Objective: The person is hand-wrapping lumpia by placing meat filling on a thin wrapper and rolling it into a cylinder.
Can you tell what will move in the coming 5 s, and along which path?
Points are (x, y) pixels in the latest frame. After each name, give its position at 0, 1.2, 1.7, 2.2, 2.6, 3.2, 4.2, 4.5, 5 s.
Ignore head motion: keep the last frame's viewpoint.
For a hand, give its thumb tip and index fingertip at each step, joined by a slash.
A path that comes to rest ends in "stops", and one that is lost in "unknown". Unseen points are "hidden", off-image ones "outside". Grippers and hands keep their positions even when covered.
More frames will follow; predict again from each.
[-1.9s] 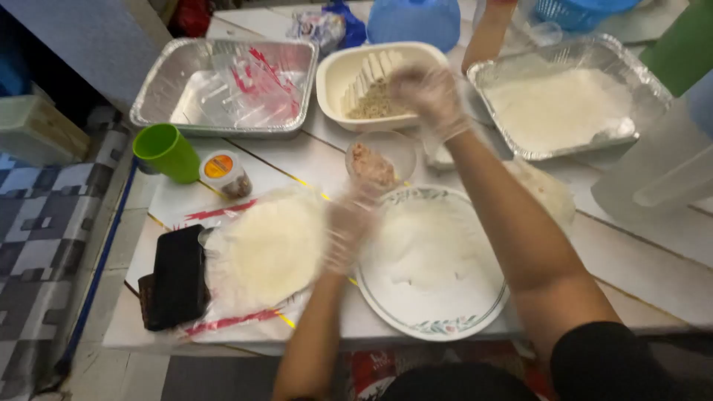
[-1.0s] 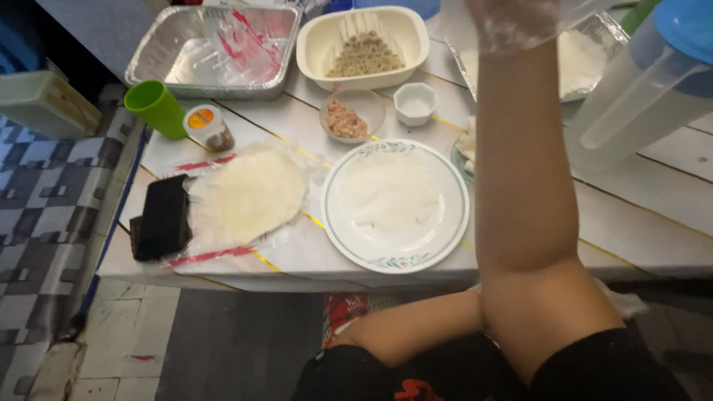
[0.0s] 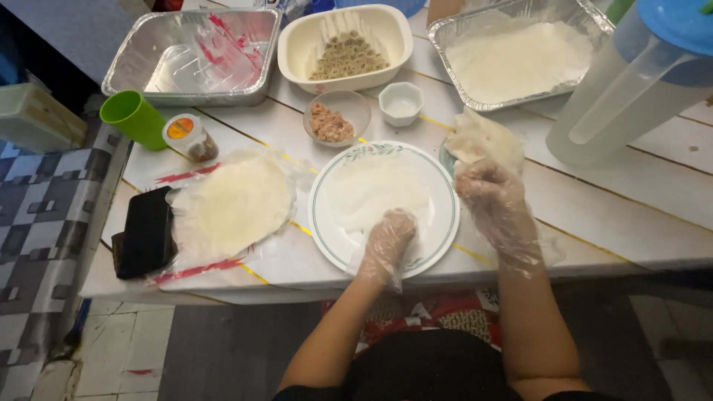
small portion of pink meat filling: hidden (423, 178) (416, 182) (398, 186) (375, 207) (376, 215) (379, 216) (381, 215) (382, 210)
left hand: (396, 221)/(403, 228) (349, 193)/(344, 182) (346, 215)/(350, 206) (383, 252)/(373, 253) (347, 232)/(346, 224) (381, 233)/(374, 223) (384, 225)/(384, 215) (374, 224)/(372, 218) (385, 219)/(381, 211)
right hand: (465, 184)/(469, 170) (412, 192)/(413, 174) (407, 196)/(406, 178) (391, 199)/(388, 185) (377, 213)/(365, 201) (380, 218)/(374, 214) (382, 219)/(380, 215) stops

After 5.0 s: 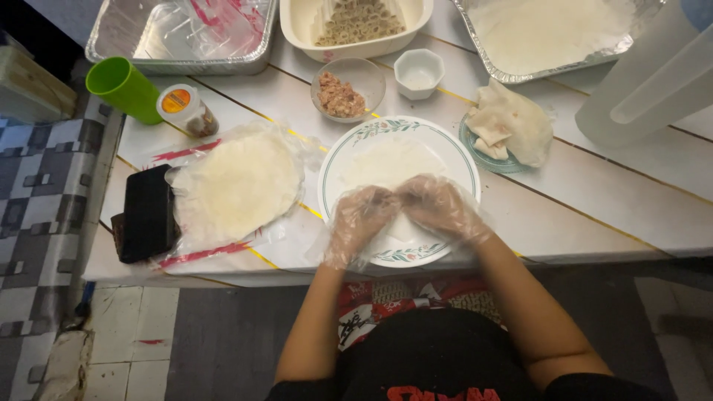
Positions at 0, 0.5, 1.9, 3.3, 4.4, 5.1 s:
left hand: (398, 207)/(394, 199) (401, 206)/(399, 200) (343, 175)/(333, 152) (383, 205)/(384, 197) (397, 207)/(397, 202) (381, 215)/(379, 205)
right hand: (401, 209)/(396, 201) (402, 209)/(400, 201) (431, 116)/(429, 100) (405, 205)/(395, 195) (403, 208)/(398, 197) (396, 206)/(392, 194)

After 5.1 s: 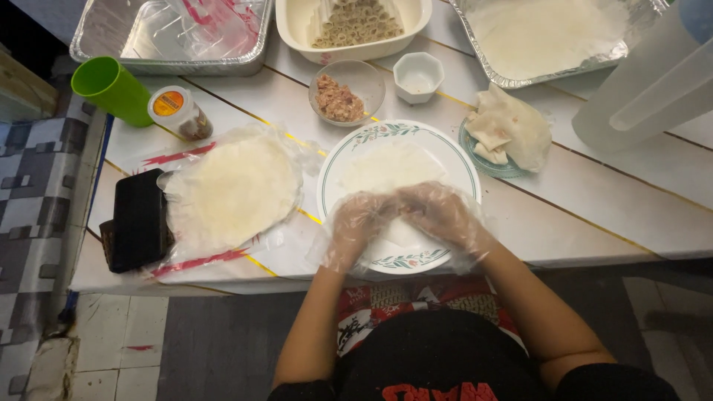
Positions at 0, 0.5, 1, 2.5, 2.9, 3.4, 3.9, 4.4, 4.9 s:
small portion of pink meat filling: hidden hidden (396, 210) hidden (364, 227) (381, 230) stops
left hand: (380, 222)/(378, 212) (393, 211)/(390, 203) (399, 219)/(398, 207) (387, 215)/(387, 213) (383, 218)/(380, 219) (326, 204)/(311, 182) (331, 210)/(323, 195) (327, 210)/(319, 198) (377, 216)/(388, 203)
right hand: (397, 215)/(393, 202) (403, 211)/(401, 199) (406, 218)/(401, 214) (394, 220)/(389, 207) (397, 220)/(390, 214) (383, 214)/(377, 192) (355, 228)/(349, 220) (351, 219)/(353, 217) (396, 203)/(397, 186)

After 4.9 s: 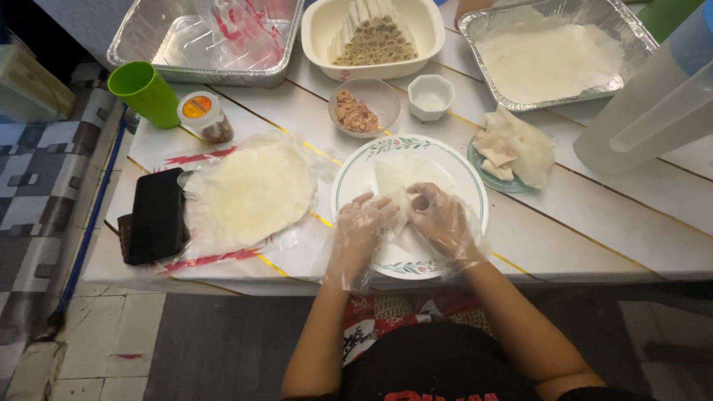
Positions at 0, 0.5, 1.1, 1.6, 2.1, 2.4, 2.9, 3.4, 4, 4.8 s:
thin white lumpia wrapper: (408, 198) (415, 194) (417, 205) (416, 207) (417, 200) (417, 200) (415, 203) (415, 204) (422, 207) (430, 205)
left hand: (389, 222)/(400, 210) (371, 205)/(390, 190) (379, 218)/(387, 206) (381, 220)/(390, 215) (389, 240)/(397, 234) (401, 251)/(401, 254) (385, 249)/(390, 245) (382, 254)/(394, 252) (408, 173)/(422, 164) (450, 177)/(441, 178)
right hand: (408, 210)/(409, 195) (418, 213)/(398, 211) (399, 126)/(424, 123) (386, 201)/(361, 184) (410, 212)/(391, 207) (415, 214)/(400, 207) (417, 231)/(399, 225) (414, 235)/(411, 235) (485, 179)/(477, 167) (489, 167)/(495, 164)

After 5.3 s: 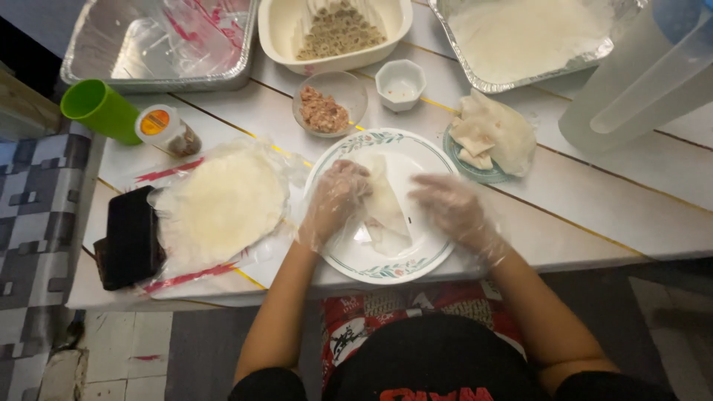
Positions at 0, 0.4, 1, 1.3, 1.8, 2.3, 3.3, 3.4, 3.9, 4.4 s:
left hand: (365, 187)/(369, 184) (381, 176)/(363, 151) (362, 154)/(355, 153) (370, 163)/(370, 161) (357, 149)/(351, 147) (359, 145)/(353, 139) (348, 199)/(366, 187) (352, 207)/(367, 197) (352, 194)/(362, 187) (348, 193)/(360, 187)
right hand: (418, 198)/(411, 194) (395, 233)/(387, 216) (393, 233)/(385, 216) (392, 233)/(384, 216) (392, 233)/(385, 218) (390, 232)/(388, 220) (394, 198)/(372, 190) (390, 198)/(368, 188) (377, 239)/(375, 232) (382, 238)/(376, 233)

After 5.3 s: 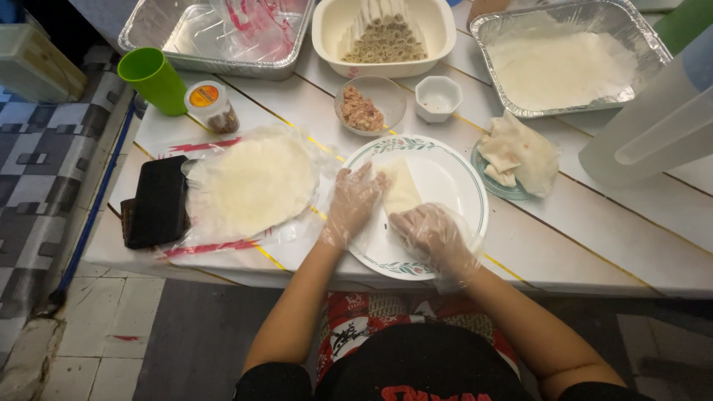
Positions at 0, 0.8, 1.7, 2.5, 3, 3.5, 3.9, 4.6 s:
left hand: (375, 191)/(389, 187) (376, 190)/(389, 185) (378, 195)/(395, 186) (374, 194)/(393, 185) (394, 223)/(397, 215) (408, 223)/(398, 229) (398, 224)/(400, 224) (373, 185)/(386, 171)
right hand: (405, 231)/(400, 217) (398, 232)/(400, 228) (415, 234)/(401, 220) (401, 243)/(388, 214) (426, 134)/(429, 117) (464, 95)/(458, 108) (416, 199)/(392, 186) (460, 112)/(444, 103)

